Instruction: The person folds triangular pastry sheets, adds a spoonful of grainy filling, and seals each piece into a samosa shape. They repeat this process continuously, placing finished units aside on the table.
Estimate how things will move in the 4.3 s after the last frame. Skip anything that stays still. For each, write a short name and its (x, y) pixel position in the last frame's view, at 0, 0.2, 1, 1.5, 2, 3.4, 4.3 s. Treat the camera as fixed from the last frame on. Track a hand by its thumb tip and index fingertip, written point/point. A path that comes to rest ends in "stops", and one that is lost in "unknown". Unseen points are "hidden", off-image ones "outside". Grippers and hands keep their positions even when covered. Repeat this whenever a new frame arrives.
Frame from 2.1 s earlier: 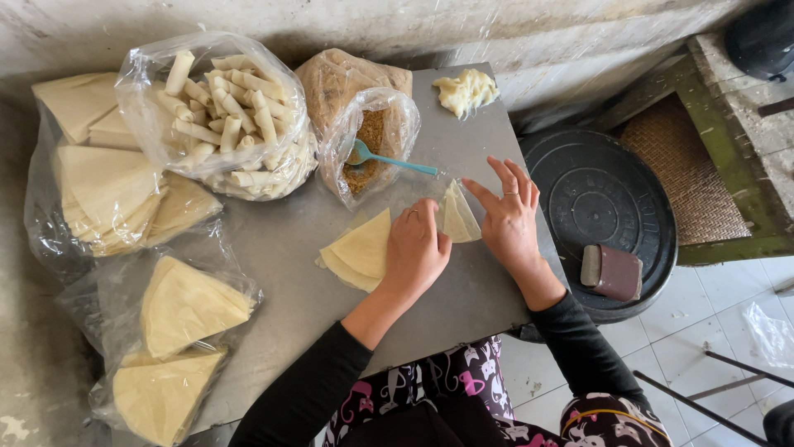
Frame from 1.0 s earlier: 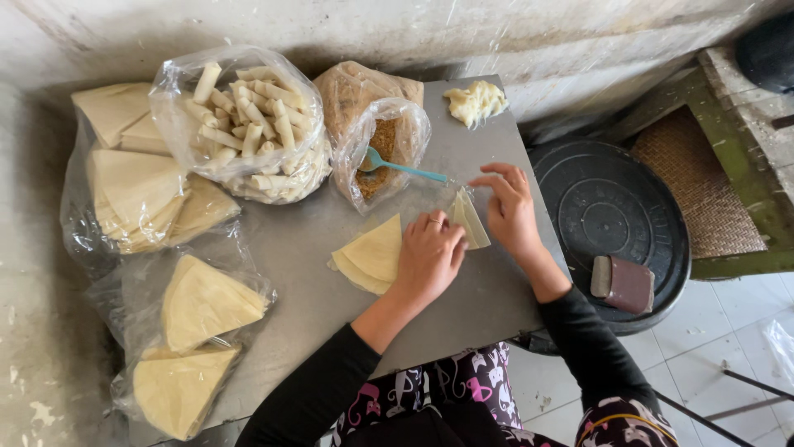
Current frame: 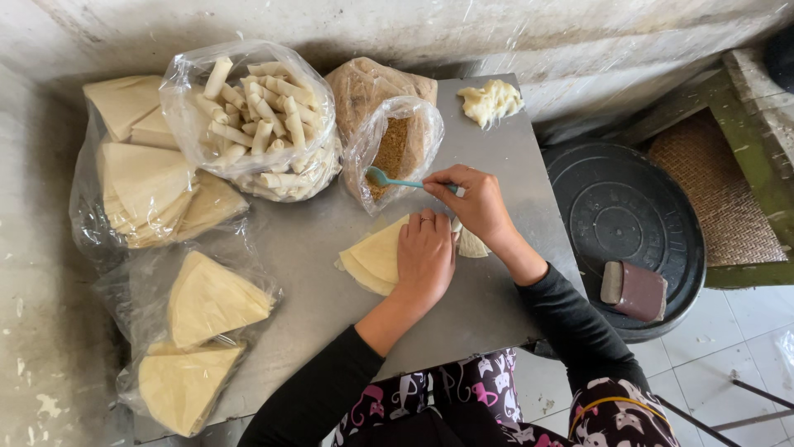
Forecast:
turquoise plastic spoon: (404, 183) (415, 171) (513, 234) (518, 240) (515, 239) (415, 169) (415, 169)
single pastry wrapper: (471, 242) (471, 242) (475, 229) (476, 229) (478, 230) (474, 232) (472, 226)
left hand: (455, 236)/(444, 226) (458, 233)/(448, 229) (459, 244)/(450, 221) (469, 252)/(452, 222) (465, 249)/(452, 223) (454, 242)/(451, 216) (454, 236)/(451, 215)
right hand: (430, 187)/(430, 177) (436, 178)/(437, 169) (540, 247)/(541, 239) (541, 256)/(543, 249) (541, 256)/(544, 248) (465, 171)/(458, 150) (480, 262)/(481, 252)

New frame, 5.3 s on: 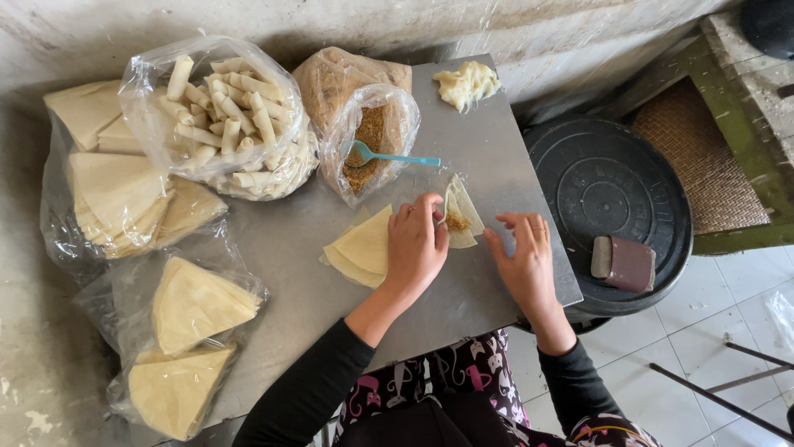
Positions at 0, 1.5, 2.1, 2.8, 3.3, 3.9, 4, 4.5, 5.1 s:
single pastry wrapper: (459, 216) (461, 204) (460, 203) (459, 199) (460, 188) (462, 162) (460, 145) hidden hidden
left hand: (440, 225)/(440, 201) (450, 212)/(447, 207) (451, 214)/(449, 215) (452, 209)/(445, 207) (449, 196)/(439, 179) (499, 276)/(500, 265) (501, 288)/(497, 280) (498, 288)/(492, 288) (500, 295)/(486, 286)
right hand: (490, 234)/(499, 224) (469, 218)/(474, 210) (470, 213)/(471, 209) (467, 209)/(465, 202) (486, 218)/(468, 187) (473, 167)/(473, 141) (469, 150)/(475, 127) (279, 91)/(260, 68) (499, 207)/(477, 179)

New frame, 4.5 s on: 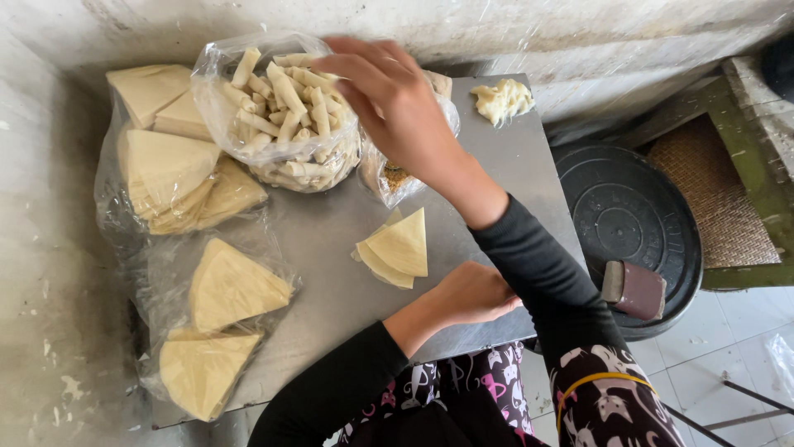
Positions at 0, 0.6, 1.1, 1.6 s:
right hand: (344, 87)/(333, 64) (524, 220)/(505, 191) (505, 223)/(499, 187) (496, 210)/(468, 179)

